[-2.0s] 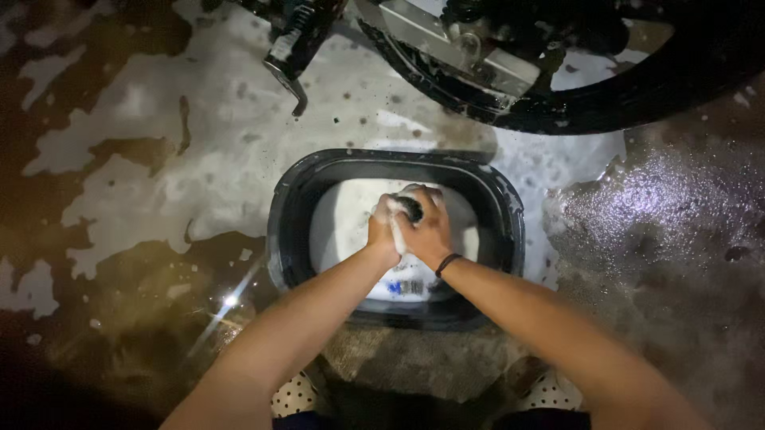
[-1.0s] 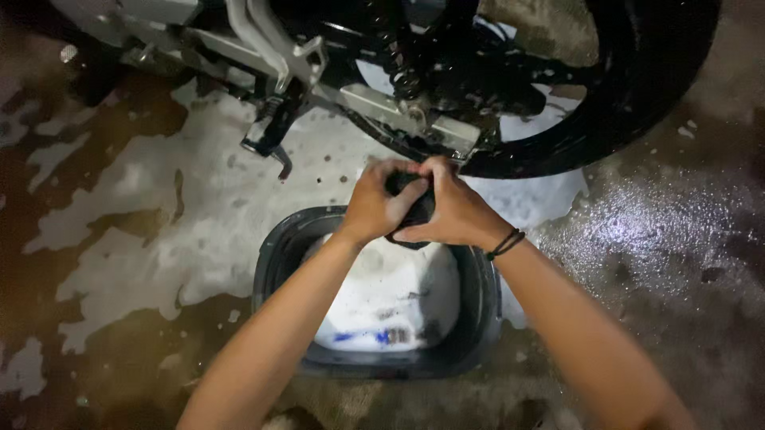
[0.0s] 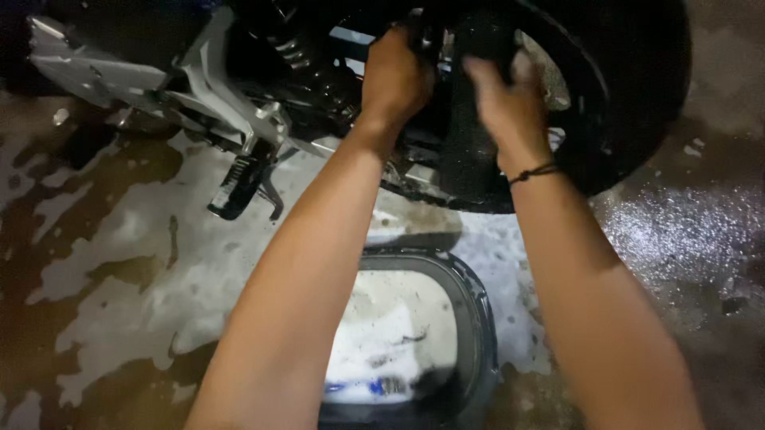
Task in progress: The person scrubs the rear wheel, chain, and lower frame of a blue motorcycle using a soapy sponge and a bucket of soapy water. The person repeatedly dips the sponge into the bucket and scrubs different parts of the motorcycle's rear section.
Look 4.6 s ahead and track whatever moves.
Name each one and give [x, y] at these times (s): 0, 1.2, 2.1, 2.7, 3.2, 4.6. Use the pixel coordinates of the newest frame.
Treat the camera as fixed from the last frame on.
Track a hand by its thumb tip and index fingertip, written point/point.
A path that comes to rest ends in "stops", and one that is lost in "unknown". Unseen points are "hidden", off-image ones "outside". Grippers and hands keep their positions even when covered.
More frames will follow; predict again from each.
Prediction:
black sponge: [476, 107] [469, 138] [485, 146] [500, 135] [518, 118] [529, 164]
left hand: [417, 55]/[420, 25] [428, 70]/[419, 45] [426, 93]/[417, 59] [444, 44]/[423, 35] [445, 40]/[428, 62] [450, 86]/[436, 56]
right hand: [477, 65]/[517, 51] [454, 93]/[455, 68] [471, 109]/[469, 93] [487, 95]/[504, 91] [501, 90]/[516, 52] [539, 124]/[552, 98]

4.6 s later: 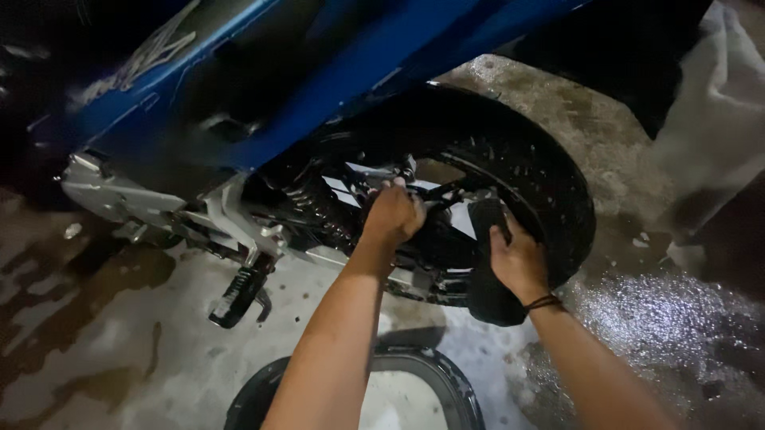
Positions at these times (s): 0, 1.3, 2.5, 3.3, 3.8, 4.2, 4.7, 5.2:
black sponge: [491, 263] [408, 227] [435, 228] [454, 234] [453, 210] [462, 235] [502, 231] [431, 206]
left hand: [420, 202]/[408, 180] [389, 168]/[390, 164] [395, 170]/[379, 159] [403, 190]/[400, 172] [412, 206]/[382, 174] [415, 208]/[405, 212] [407, 219]/[403, 222] [415, 200]/[404, 186]
right hand: [494, 231]/[501, 210] [409, 204]/[417, 169] [492, 199]/[490, 195] [443, 216]/[445, 203] [448, 213]/[428, 191] [452, 226]/[443, 226] [498, 236]/[467, 215] [429, 210]/[428, 177]

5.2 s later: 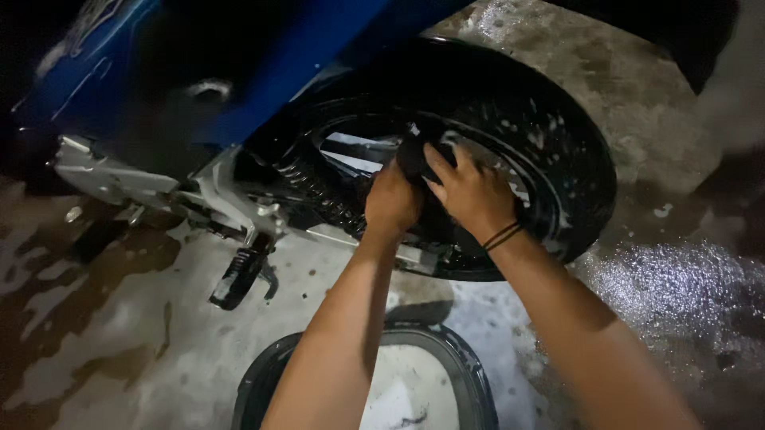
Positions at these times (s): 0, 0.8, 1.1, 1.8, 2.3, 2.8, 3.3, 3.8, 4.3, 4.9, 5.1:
black sponge: [436, 179] [464, 214] [463, 214] [458, 193] [436, 181] [452, 206] [492, 171] [429, 186] [505, 200] [433, 171] [436, 193]
left hand: [420, 174]/[407, 159] [420, 149]/[397, 143] [410, 150]/[392, 152] [384, 148]/[382, 131] [379, 144]/[397, 145] [423, 141]/[401, 130] [399, 138]/[391, 132] [393, 133]/[387, 148] [392, 144]/[390, 163] [382, 148]/[383, 132] [381, 140]/[386, 135]
right hand: [434, 184]/[432, 149] [442, 192]/[441, 186] [452, 199]/[457, 199] [419, 180]/[418, 176] [435, 177]/[410, 156] [423, 197]/[429, 167] [472, 177]/[490, 170] [429, 177]/[422, 143] [492, 235]/[486, 209] [426, 175]/[422, 169] [423, 190]/[419, 186]

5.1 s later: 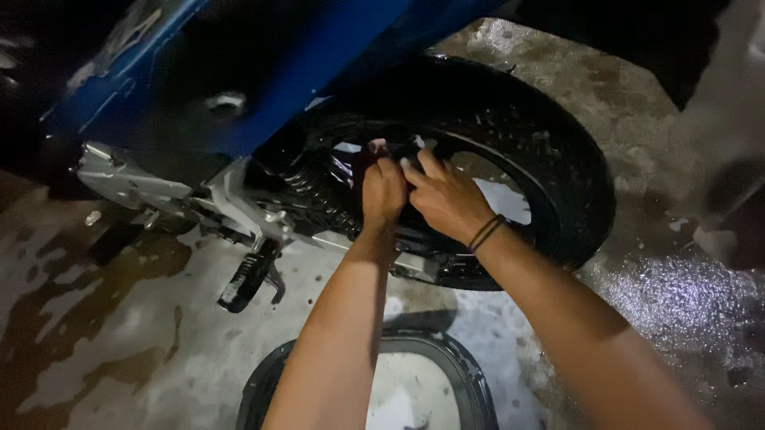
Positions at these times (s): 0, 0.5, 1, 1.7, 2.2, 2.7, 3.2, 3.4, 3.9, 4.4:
black sponge: [436, 203] [489, 197] [460, 208] [486, 191] [442, 202] [406, 391] [359, 414] [365, 420] [350, 427] [274, 323]
left hand: [383, 151]/[388, 147] [433, 190]/[439, 159] [430, 158]/[413, 146] [364, 167]/[376, 160] [411, 214]/[409, 175] [383, 357]/[401, 316] outside/[340, 399] outside/[343, 404] [350, 419]/[357, 418] [262, 310]/[260, 291]
right hand: [423, 200]/[419, 196] [496, 221]/[473, 204] [453, 210]/[451, 186] [484, 216]/[474, 197] [465, 215]/[442, 208] [428, 422]/[391, 388] outside/[340, 424] outside/[351, 424] [358, 423]/[339, 409] [262, 327]/[247, 296]

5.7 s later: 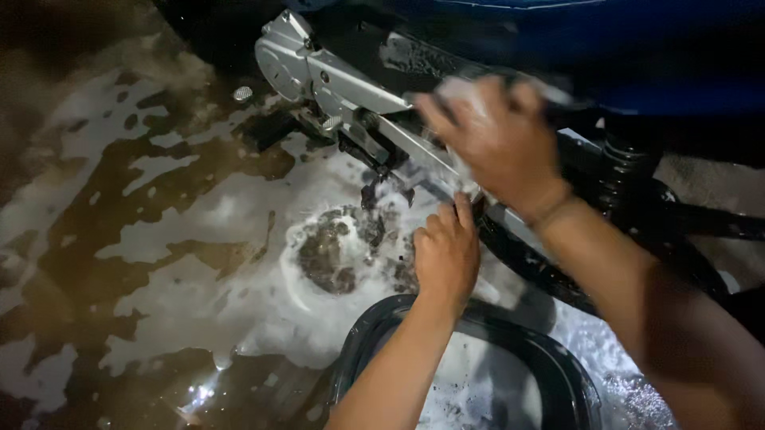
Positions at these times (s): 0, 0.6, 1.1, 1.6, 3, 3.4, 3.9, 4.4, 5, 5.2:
black sponge: [472, 107] [398, 56] [504, 117] [370, 46] [405, 411] stops
dark oval basin of soapy water: [466, 382] [466, 382] [466, 382] [466, 382] [455, 401] [459, 408] outside hidden hidden hidden
left hand: [461, 230]/[454, 195] [470, 239]/[457, 217] [389, 129]/[403, 123] [285, 163]/[300, 167] [365, 348]/[337, 312] [356, 357]/[332, 324] outside unknown
right hand: [462, 123]/[428, 105] [358, 75]/[348, 50] [475, 133]/[442, 116] [336, 59]/[337, 58] [567, 405]/[607, 378] [574, 404]/[604, 381] outside unknown

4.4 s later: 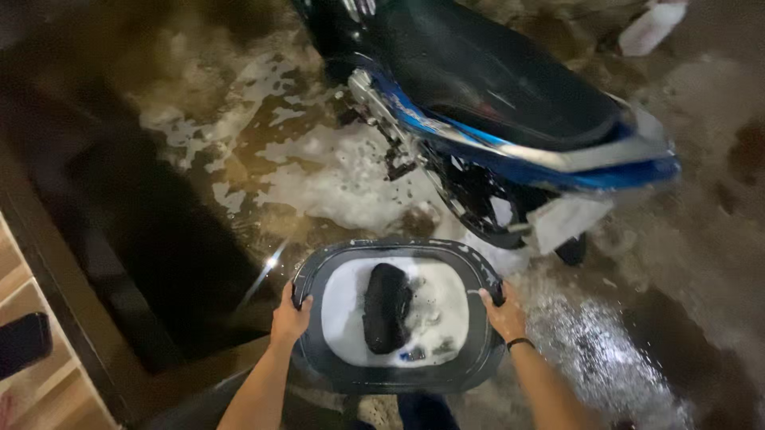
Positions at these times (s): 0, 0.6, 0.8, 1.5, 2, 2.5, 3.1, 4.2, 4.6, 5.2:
dark oval basin of soapy water: [397, 315] [475, 409] outside outside [479, 400] [463, 384] [473, 407] [473, 407] hidden hidden
left hand: [312, 296]/[289, 277] [380, 350]/[358, 321] [429, 375]/[402, 347] outside/[431, 407] [411, 392]/[391, 378] [409, 385]/[390, 371] outside/[458, 418] outside outside outside
right hand: [481, 290]/[503, 279] [591, 412]/[600, 407] outside/[655, 428] outside [543, 385]/[550, 375] [516, 378]/[528, 367] outside/[550, 420] outside outside outside

